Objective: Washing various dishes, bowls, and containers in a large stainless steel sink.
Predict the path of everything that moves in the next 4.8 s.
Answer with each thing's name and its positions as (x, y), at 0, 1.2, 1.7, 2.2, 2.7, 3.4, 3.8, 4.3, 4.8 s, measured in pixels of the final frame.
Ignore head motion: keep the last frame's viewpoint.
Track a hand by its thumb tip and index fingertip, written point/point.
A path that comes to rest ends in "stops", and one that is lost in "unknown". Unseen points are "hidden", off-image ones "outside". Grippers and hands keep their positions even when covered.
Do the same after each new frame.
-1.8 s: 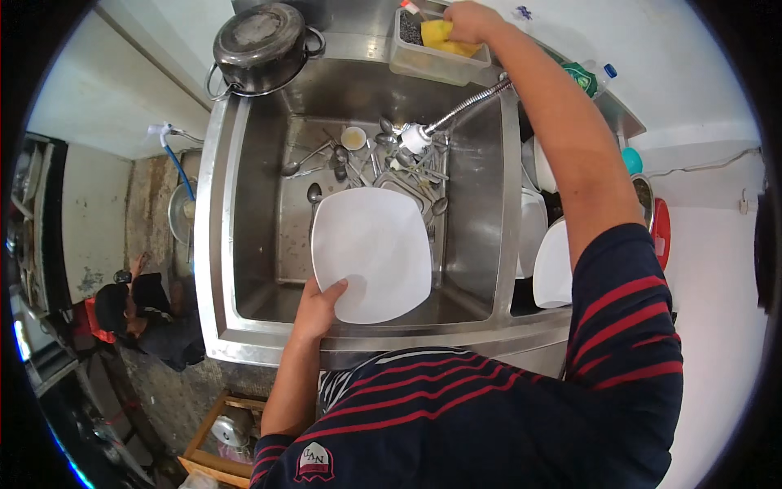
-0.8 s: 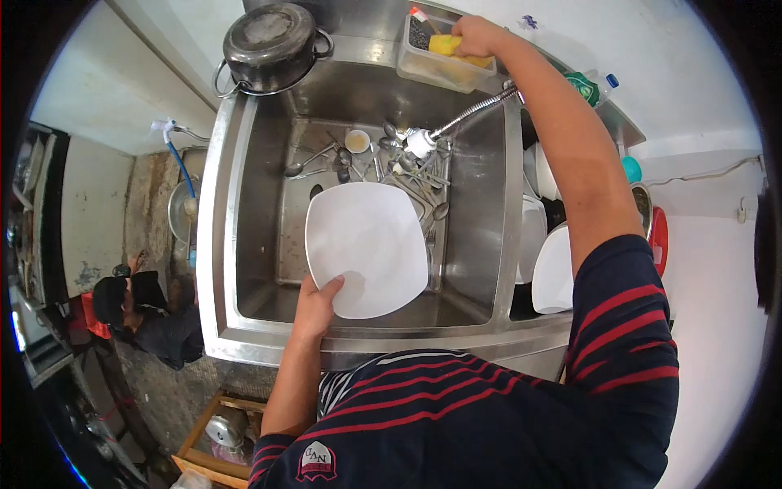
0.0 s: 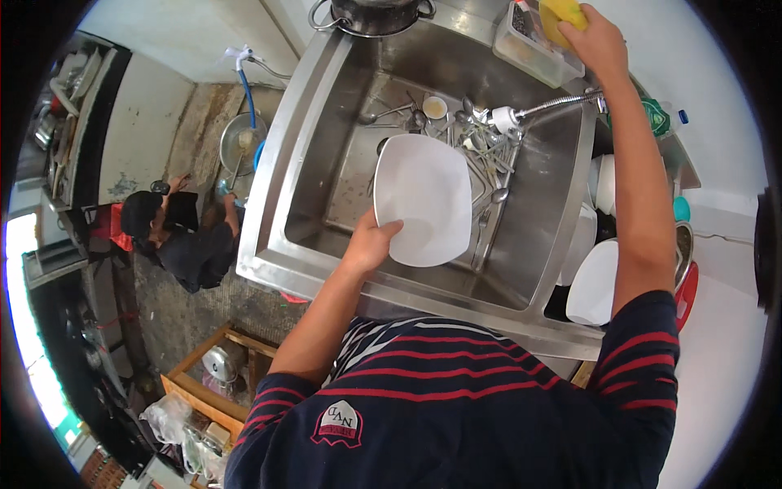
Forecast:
white square plate: (423, 199) (447, 186) (457, 194) (471, 227) (467, 212) (475, 223) (455, 189) (458, 197) (467, 213)
yellow sponge: (562, 18) (474, 194) (478, 201) (500, 200) (489, 222) (507, 188) (461, 232) (455, 193) (491, 174)
left hand: (400, 220)/(403, 206) (443, 203)/(428, 171) (452, 204)/(438, 174) (457, 208)/(456, 192) (437, 199)/(449, 197) (451, 206)/(459, 198) (424, 187)/(436, 177) (433, 187)/(441, 179) (449, 195)/(451, 185)
right hand: (563, 28)/(575, 14) (461, 200)/(476, 171) (462, 209)/(481, 178) (491, 198)/(503, 178) (490, 225)/(500, 200) (497, 194)/(509, 169) (464, 239)/(460, 213) (454, 199)/(460, 173) (486, 182)/(495, 158)

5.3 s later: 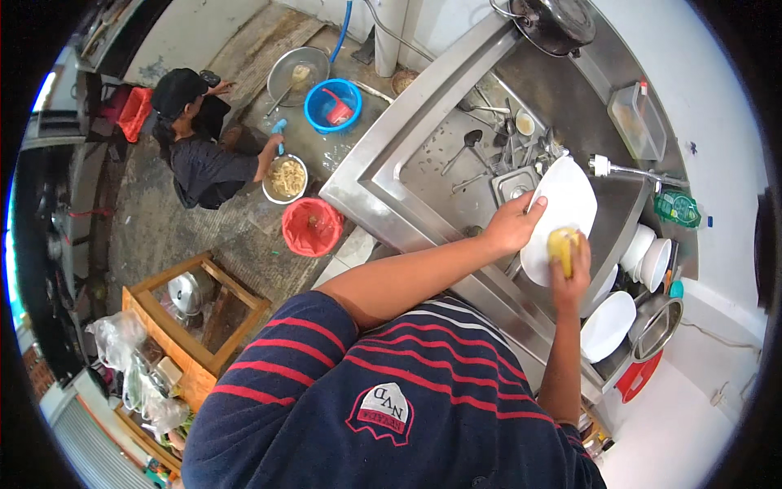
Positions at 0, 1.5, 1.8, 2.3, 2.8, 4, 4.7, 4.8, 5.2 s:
white square plate: (558, 220) (542, 227) (552, 218) (548, 213) (549, 231) (547, 211) (545, 249) (552, 252) (565, 242)
yellow sponge: (562, 248) (559, 235) (544, 240) (534, 264) (576, 195) (529, 244) (580, 274) (597, 269) (625, 226)
left hand: (545, 198)/(545, 197) (529, 196)/(530, 192) (534, 192)/(534, 189) (520, 181)/(523, 185) (535, 211)/(534, 207) (519, 172)/(521, 180) (531, 177)/(522, 196) (534, 181)/(526, 193) (544, 229)/(543, 223)
right hand: (560, 254)/(571, 234) (555, 241)/(570, 226) (537, 246)/(554, 225) (530, 272)/(543, 252) (564, 199)/(584, 185) (527, 258)/(536, 234) (564, 291)/(575, 267) (576, 289)/(584, 266) (617, 221)/(629, 220)

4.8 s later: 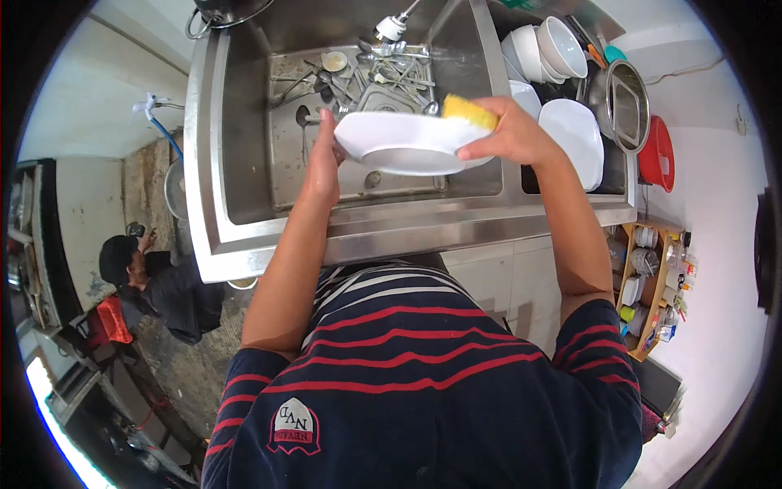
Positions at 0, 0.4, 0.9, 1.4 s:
white square plate: (412, 143) (411, 123) (389, 120) (394, 128)
yellow sponge: (469, 112) (462, 48) (406, 113) (384, 55)
left hand: (330, 111)/(353, 119) (373, 137)/(375, 131) (363, 133)/(362, 123) (378, 143)/(377, 134)
right hand: (465, 151)/(454, 123) (449, 52)/(460, 39) (401, 131)/(410, 103) (372, 71)/(376, 46)

